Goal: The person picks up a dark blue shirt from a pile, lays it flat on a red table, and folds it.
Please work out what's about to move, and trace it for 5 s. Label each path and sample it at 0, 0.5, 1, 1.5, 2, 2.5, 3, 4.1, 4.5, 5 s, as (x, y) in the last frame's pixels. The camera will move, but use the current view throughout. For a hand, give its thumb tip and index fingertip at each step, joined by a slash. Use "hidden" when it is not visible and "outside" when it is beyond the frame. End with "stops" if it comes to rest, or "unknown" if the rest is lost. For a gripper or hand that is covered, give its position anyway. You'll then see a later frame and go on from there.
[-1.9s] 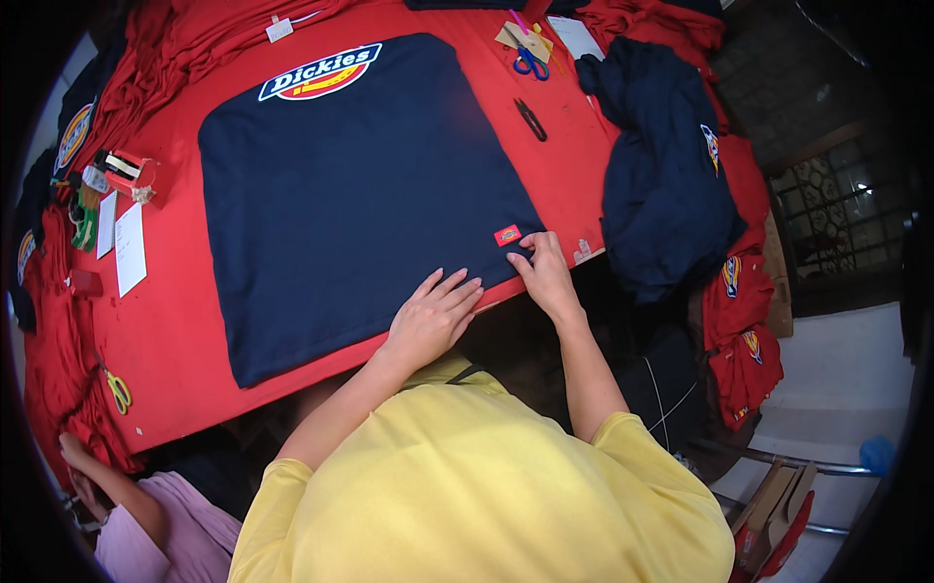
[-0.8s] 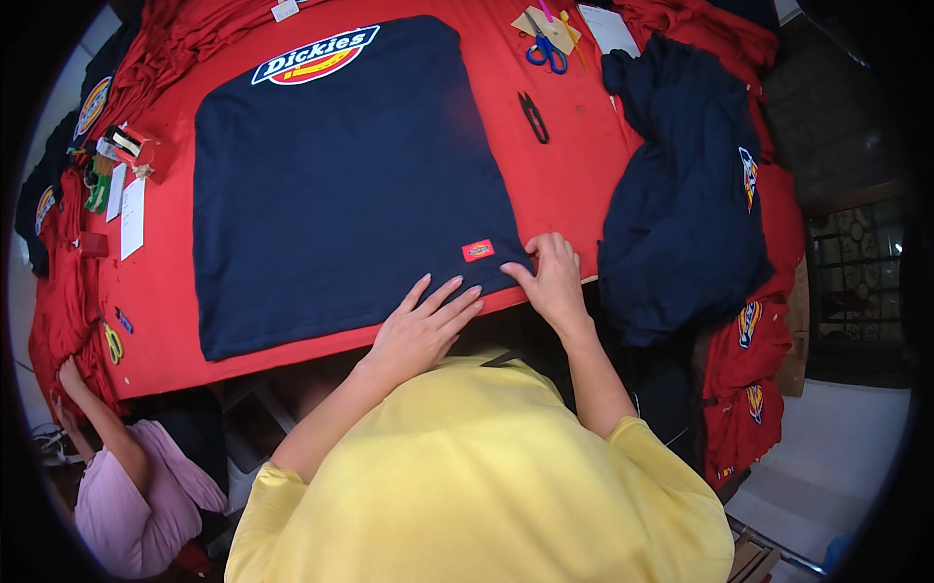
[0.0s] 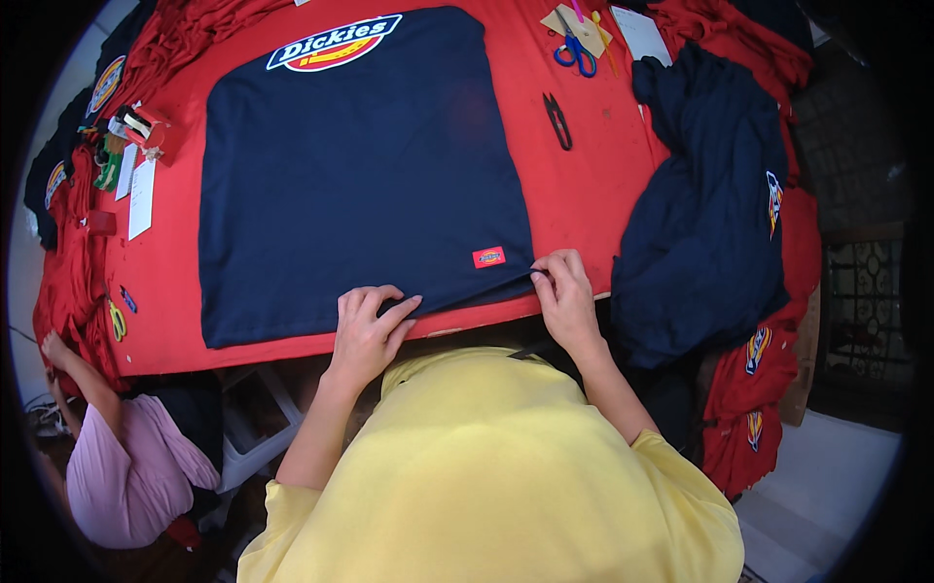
left hand: (403, 319)/(408, 299) (366, 214)/(371, 224) (358, 225)/(365, 230) (360, 226)/(367, 232) (364, 236)/(373, 237) (415, 335)/(419, 323) (463, 353)/(475, 323) (454, 358)/(465, 335) (449, 343)/(455, 320) (314, 346)/(298, 325)
right hand: (536, 277)/(538, 267) (529, 219)/(520, 218) (527, 218)/(516, 217) (527, 223)/(517, 222) (520, 250)/(521, 244) (537, 292)/(531, 285) (499, 285)/(515, 278) (505, 284)/(529, 280) (542, 271)/(562, 277) (534, 304)/(542, 286)

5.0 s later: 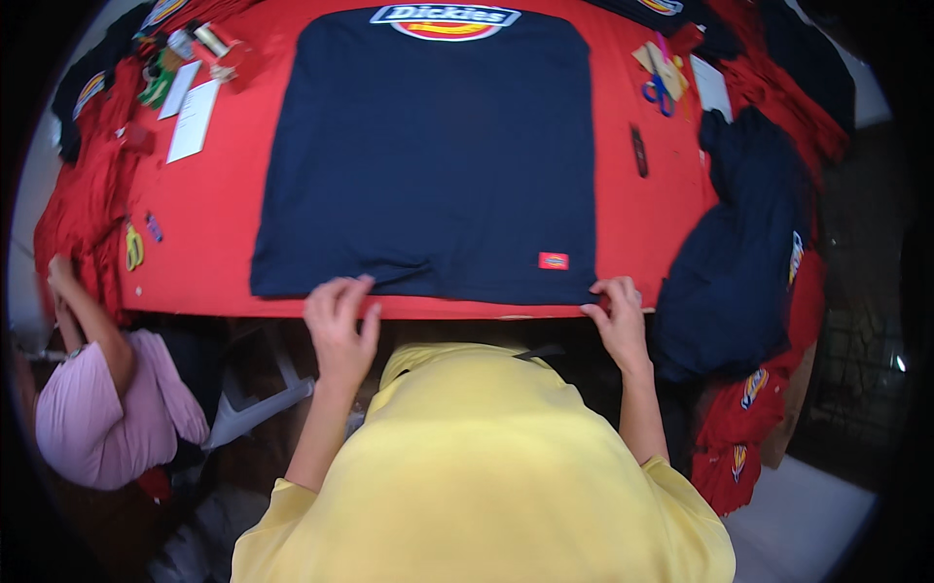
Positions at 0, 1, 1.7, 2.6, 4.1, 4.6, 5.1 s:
dark blue Dickies shirt: (435, 152) (424, 159) (431, 118) stops
left hand: (375, 311)/(366, 287) (256, 305)/(266, 280) (241, 187)/(244, 186) (257, 179)/(253, 182) (505, 204)/(523, 157) (509, 212)/(525, 136) (444, 199)/(459, 156)
right hand: (589, 306)/(598, 291) (619, 301)/(616, 276) (643, 176)/(642, 179) (625, 180)/(632, 190) (567, 175)/(574, 169) (535, 173)/(582, 152) (589, 186)/(611, 170)

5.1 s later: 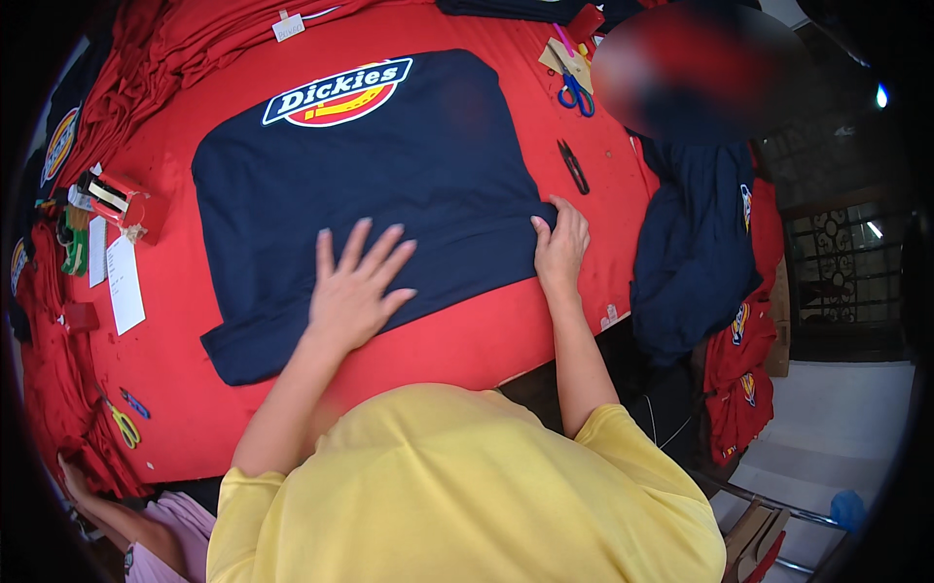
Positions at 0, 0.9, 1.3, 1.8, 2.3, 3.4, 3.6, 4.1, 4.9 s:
dark blue Dickies shirt: (365, 208) (365, 208) (353, 211) (327, 223) (327, 223) (325, 223) (325, 219) (331, 219) (333, 219)
left hand: (406, 293)/(406, 244) (184, 326)/(206, 334) (218, 333)/(217, 344) (246, 352)/(225, 330) (262, 360)/(227, 324) (259, 361)/(226, 323) (253, 361)/(224, 324) (289, 347)/(253, 298) (292, 340)/(270, 304)
right hand: (537, 220)/(555, 198) (582, 212)/(580, 205) (566, 208)/(573, 212) (441, 239)/(433, 229) (272, 316)/(242, 312) (284, 306)/(270, 272) (314, 286)/(296, 262) (297, 287)/(295, 276) (316, 284)/(312, 270)

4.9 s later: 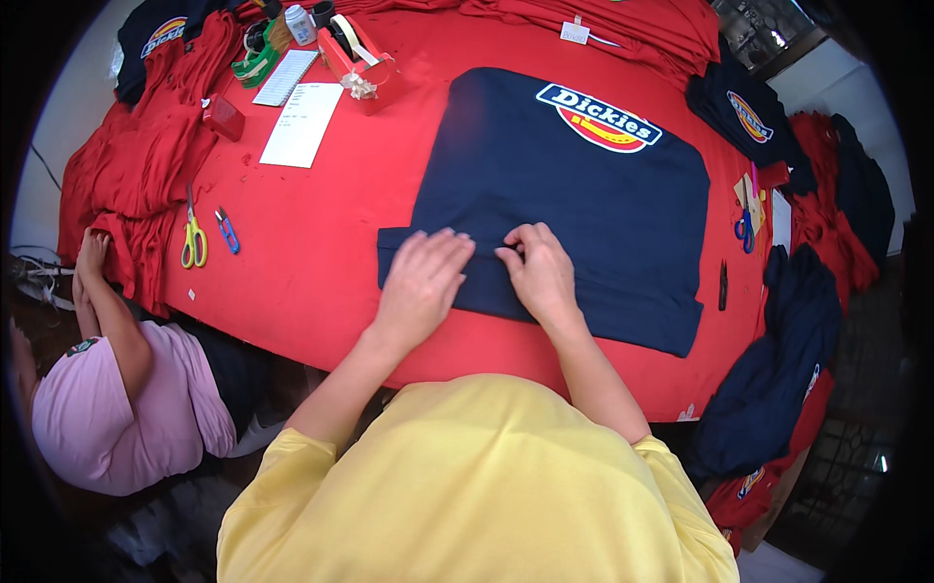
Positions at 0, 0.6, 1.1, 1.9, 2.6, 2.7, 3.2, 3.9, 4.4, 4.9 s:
dark blue Dickies shirt: (562, 214) (569, 217) (569, 217) (569, 217) (565, 217) (566, 217) (578, 220) (583, 221) stops
black thread snips: (722, 286) (722, 286) (722, 286) (722, 286) (722, 286) (722, 286) (722, 286) (722, 286) (730, 280) (526, 282)
left hand: (457, 284)/(465, 242) (460, 299)/(484, 281) (474, 298)/(491, 276) (451, 301)/(446, 262) (385, 229)/(382, 229) (387, 229)/(382, 229) (454, 260)/(445, 224) (434, 250)/(433, 234) (478, 255)/(472, 249) (495, 263)/(490, 257)
right hand: (509, 253)/(514, 240) (496, 257)/(510, 244) (542, 271)/(535, 260) (508, 258)/(528, 260) (511, 256)/(528, 259) (513, 256)/(528, 259) (462, 253)/(457, 243) (586, 232)/(575, 239) (730, 279)/(735, 279) (511, 290)/(523, 280)

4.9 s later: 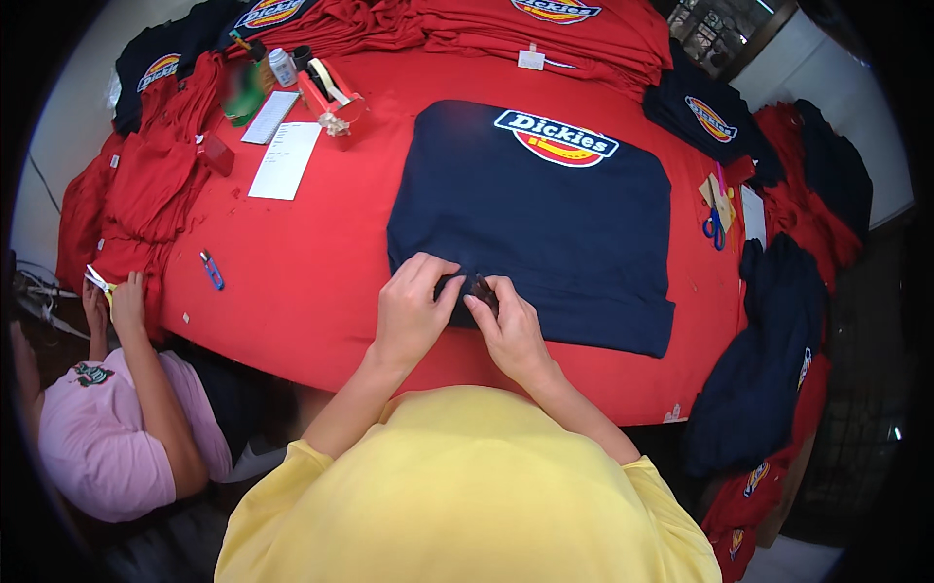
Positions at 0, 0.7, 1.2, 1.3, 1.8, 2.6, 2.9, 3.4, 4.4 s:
dark blue Dickies shirt: (537, 230) (538, 232) (542, 240) (540, 276) (517, 265) (526, 258) (526, 258) (522, 260) (510, 265)
black thread snips: (483, 291) (694, 282) (689, 314) stops
left hand: (454, 277)/(448, 271) (368, 267)/(367, 262) (329, 311)/(347, 299) (284, 334)/(304, 316) (338, 221)/(347, 220) (547, 285)/(549, 225) (550, 282)/(567, 226) unknown
right hand: (471, 301)/(483, 292) (680, 278)/(690, 279) (689, 344)/(692, 333) (708, 378)/(712, 365) (653, 252)/(655, 259) (603, 278)/(643, 258) (635, 278)/(657, 261) (655, 256)/(653, 271) (648, 257)/(657, 269)

